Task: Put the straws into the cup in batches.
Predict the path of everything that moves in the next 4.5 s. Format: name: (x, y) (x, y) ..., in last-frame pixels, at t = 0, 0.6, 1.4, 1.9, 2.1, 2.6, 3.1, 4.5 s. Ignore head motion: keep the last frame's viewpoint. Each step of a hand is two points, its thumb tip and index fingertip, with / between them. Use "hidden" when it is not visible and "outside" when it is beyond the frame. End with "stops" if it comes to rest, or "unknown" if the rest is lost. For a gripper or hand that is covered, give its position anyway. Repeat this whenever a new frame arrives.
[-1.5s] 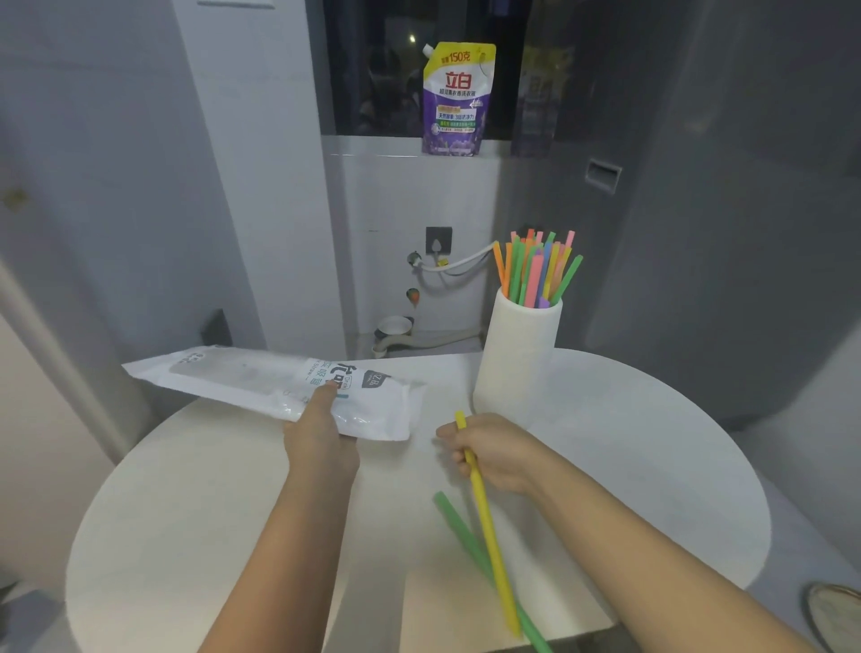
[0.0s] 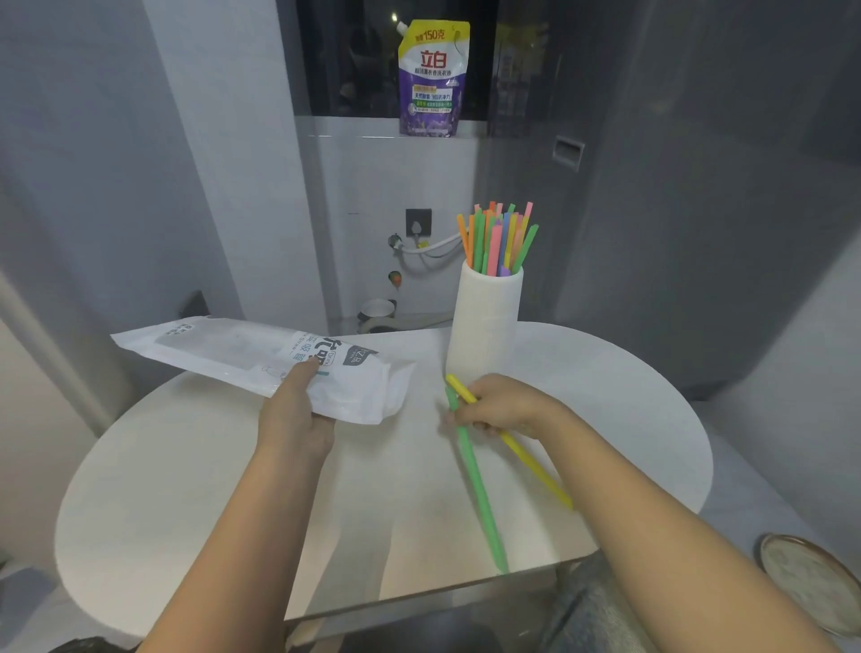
white plastic straw wrapper: (269, 364) (268, 364) (285, 359) (287, 357) stops
thick yellow straw: (510, 442) (527, 231) (528, 185) (535, 186) (540, 185) (521, 199) (520, 235) (521, 220)
thick green straw: (478, 482) (515, 227) (520, 176) (525, 175) (530, 174) (522, 186) (515, 201) (520, 173)
left hand: (325, 359)/(317, 347) (320, 357)/(315, 342) (329, 353)/(325, 339) (331, 348)/(326, 334) stops
right hand: (446, 419)/(471, 419) (528, 128)/(532, 167) (537, 89)/(523, 116) (553, 83)/(548, 93) (564, 83)/(560, 97) (534, 120)/(542, 128) (516, 177)/(503, 198) (514, 139)/(529, 175)

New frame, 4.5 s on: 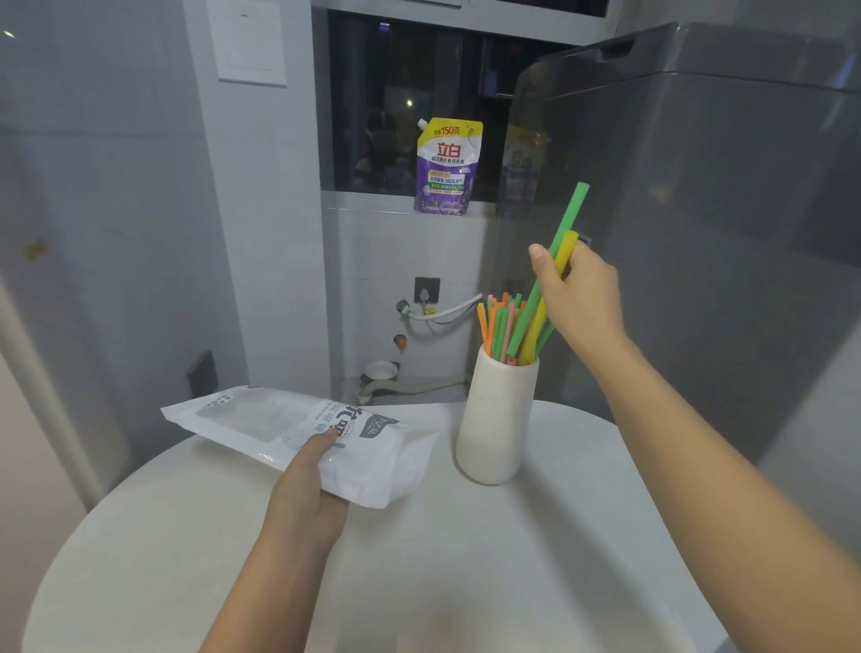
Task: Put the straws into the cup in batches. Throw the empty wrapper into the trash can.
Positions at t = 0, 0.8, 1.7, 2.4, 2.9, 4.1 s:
white plastic straw wrapper: (304, 438) (306, 437) (309, 435) (330, 423) (259, 448) outside
thick yellow straw: (540, 318) (530, 351) hidden hidden hidden hidden
thick green straw: (542, 281) (509, 348) hidden hidden hidden hidden
left hand: (347, 428)/(346, 413) (346, 429)/(346, 411) (347, 426)/(348, 411) (358, 427)/(376, 415) (227, 439)/(228, 426) outside
right hand: (533, 244)/(547, 278) (522, 285)/(521, 292) (501, 318)/(510, 287) (422, 430)/(422, 408) (368, 466)/(366, 444) outside

